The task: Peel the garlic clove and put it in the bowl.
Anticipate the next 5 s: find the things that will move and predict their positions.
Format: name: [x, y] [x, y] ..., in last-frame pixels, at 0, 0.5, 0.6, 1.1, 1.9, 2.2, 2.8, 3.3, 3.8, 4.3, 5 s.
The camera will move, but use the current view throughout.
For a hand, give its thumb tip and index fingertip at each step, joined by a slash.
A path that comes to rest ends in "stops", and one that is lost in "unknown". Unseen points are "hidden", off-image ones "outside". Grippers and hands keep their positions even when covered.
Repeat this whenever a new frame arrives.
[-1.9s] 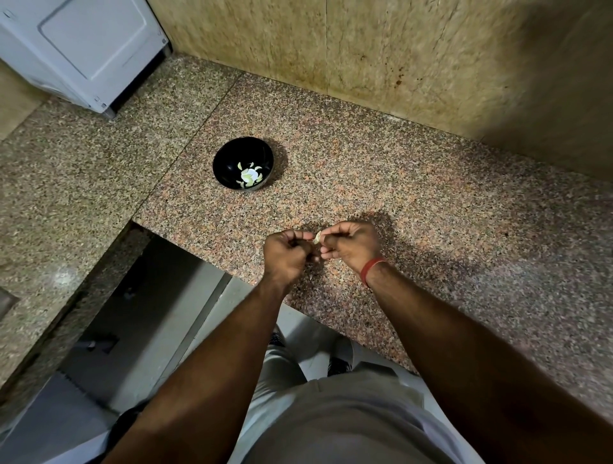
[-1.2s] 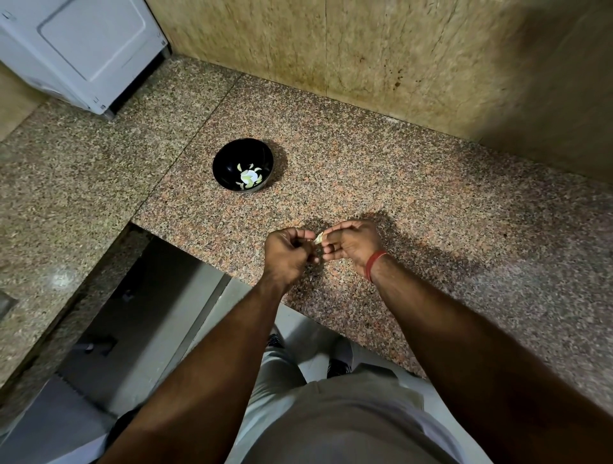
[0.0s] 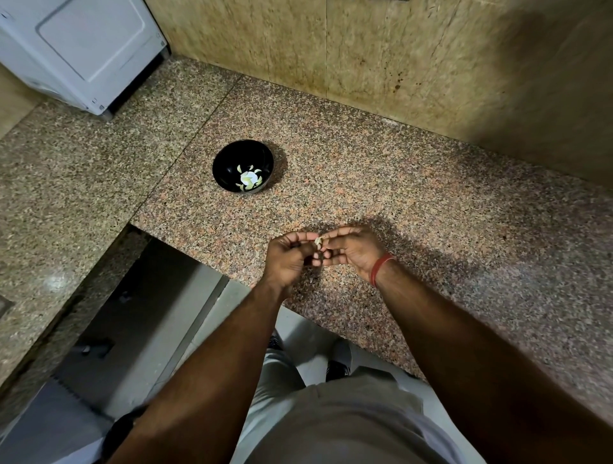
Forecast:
small garlic clove: [319, 242] [322, 238] [325, 237] [343, 249] hidden hidden [336, 252] stops
papery garlic skin scraps: hidden [314, 241] [313, 242] [311, 256] [302, 269] hidden hidden hidden hidden hidden [175, 374]
left hand: [315, 251]/[314, 240] [316, 253]/[315, 243] [315, 253]/[314, 243] [305, 271]/[313, 257] [300, 270]/[303, 273] [290, 277]/[292, 278] [291, 282]/[290, 281] [290, 283]/[292, 283] [289, 285]/[292, 283] [286, 289]/[289, 286] [167, 390]/[170, 386]
right hand: [326, 247]/[326, 242] [326, 246]/[327, 241] [327, 245]/[329, 241] [348, 251]/[347, 250] [308, 267]/[301, 264] [321, 267]/[317, 263] [316, 286]/[302, 275] [316, 289]/[309, 289] [320, 278]/[311, 272] [312, 294]/[308, 294] [176, 378]/[174, 370]

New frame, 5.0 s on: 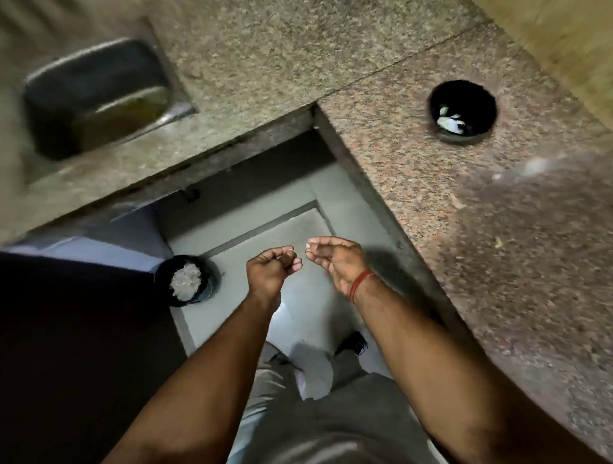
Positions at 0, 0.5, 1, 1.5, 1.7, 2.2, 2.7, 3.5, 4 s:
papery garlic skin scraps: [306, 248] [179, 263] [148, 276] hidden hidden hidden hidden hidden hidden
left hand: [292, 256]/[292, 255] [169, 275]/[171, 272] [146, 285]/[146, 277] [137, 288]/[141, 280] [138, 284]/[148, 276] [133, 287]/[141, 279] [137, 271]/[141, 267] [300, 215]/[298, 196] [467, 241]/[459, 237]
right hand: [310, 251]/[311, 244] [183, 262]/[179, 261] [157, 268]/[149, 271] [163, 282]/[156, 273] [163, 286]/[155, 279] [161, 277]/[151, 271] [154, 265]/[141, 251] [316, 211]/[319, 179] [480, 240]/[475, 217]

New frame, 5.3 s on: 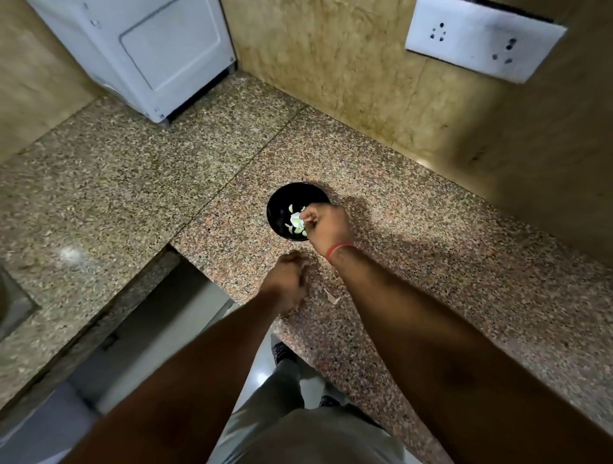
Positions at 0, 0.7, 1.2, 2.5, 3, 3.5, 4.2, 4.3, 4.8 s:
slender garlic clove: [332, 298] [330, 296] [333, 307] [335, 307] [334, 307] [336, 309] [338, 311] [341, 313] [337, 334]
left hand: [303, 278]/[305, 262] [311, 290]/[317, 295] [330, 311]/[327, 308] [334, 318]/[337, 315] [326, 314]/[329, 309] [325, 308]/[326, 302] [324, 312]/[329, 304] [325, 311]/[329, 302] [332, 341]/[334, 341]
right hand: [311, 229]/[301, 221] [336, 303]/[333, 296] [340, 316]/[334, 313] [342, 315]/[339, 316] [339, 315]/[338, 313] [346, 307]/[343, 305] [345, 313]/[343, 310] [348, 316]/[345, 312] [344, 342]/[341, 337]

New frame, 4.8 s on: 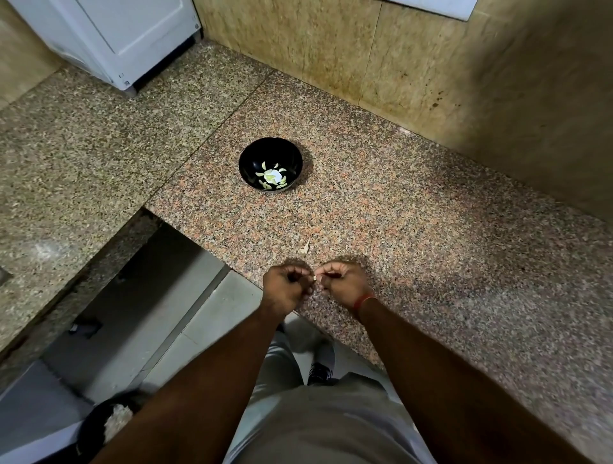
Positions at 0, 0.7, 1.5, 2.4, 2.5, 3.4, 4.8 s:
slender garlic clove: [315, 277] [318, 290] [316, 283] [314, 281] [314, 281] [316, 283] [315, 272]
left hand: [310, 282]/[312, 281] [311, 294]/[319, 289] [305, 288]/[311, 294] [305, 286]/[310, 284] [309, 285]/[311, 284] [304, 292]/[309, 289] [311, 279]/[311, 280]
right hand: [321, 282]/[318, 277] [330, 293]/[324, 298] [325, 286]/[315, 282] [325, 282]/[319, 291] [324, 282]/[321, 291] [328, 282]/[316, 287] [322, 277]/[317, 276]

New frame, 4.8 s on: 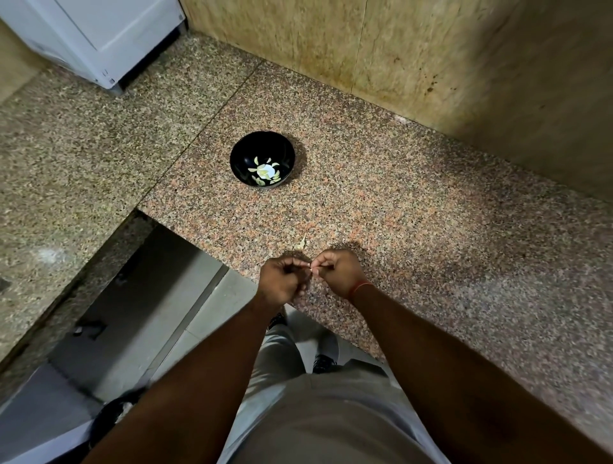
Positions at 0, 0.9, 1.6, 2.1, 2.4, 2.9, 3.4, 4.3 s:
left hand: [307, 274]/[308, 275] [306, 271]/[309, 267] [306, 258]/[310, 264] [315, 267]/[317, 262] [312, 268]/[315, 268] [308, 269]/[316, 271] [311, 264]/[315, 269] [311, 262]/[316, 265]
right hand: [319, 271]/[314, 271] [319, 267]/[316, 262] [323, 268]/[322, 260] [328, 270]/[327, 260] [329, 266]/[329, 259] [329, 269]/[330, 261] [329, 267]/[335, 256] [330, 266]/[337, 257]

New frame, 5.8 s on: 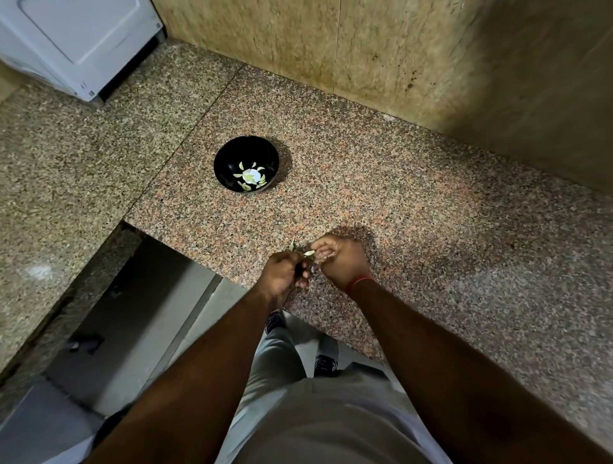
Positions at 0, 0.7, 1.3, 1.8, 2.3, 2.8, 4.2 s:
slender garlic clove: [309, 254] [309, 256] [310, 252] [310, 250] [314, 249] [322, 244] [319, 251]
left hand: [301, 259]/[306, 265] [301, 260]/[307, 266] [302, 257]/[305, 261] [297, 255]/[302, 259] [300, 256]/[305, 262] [294, 264]/[300, 264] [282, 285]/[285, 281]
right hand: [324, 264]/[313, 253] [317, 258]/[313, 257] [320, 253]/[315, 255] [319, 250]/[313, 253] [320, 256]/[318, 252] [324, 251]/[324, 244] [316, 276]/[303, 270]

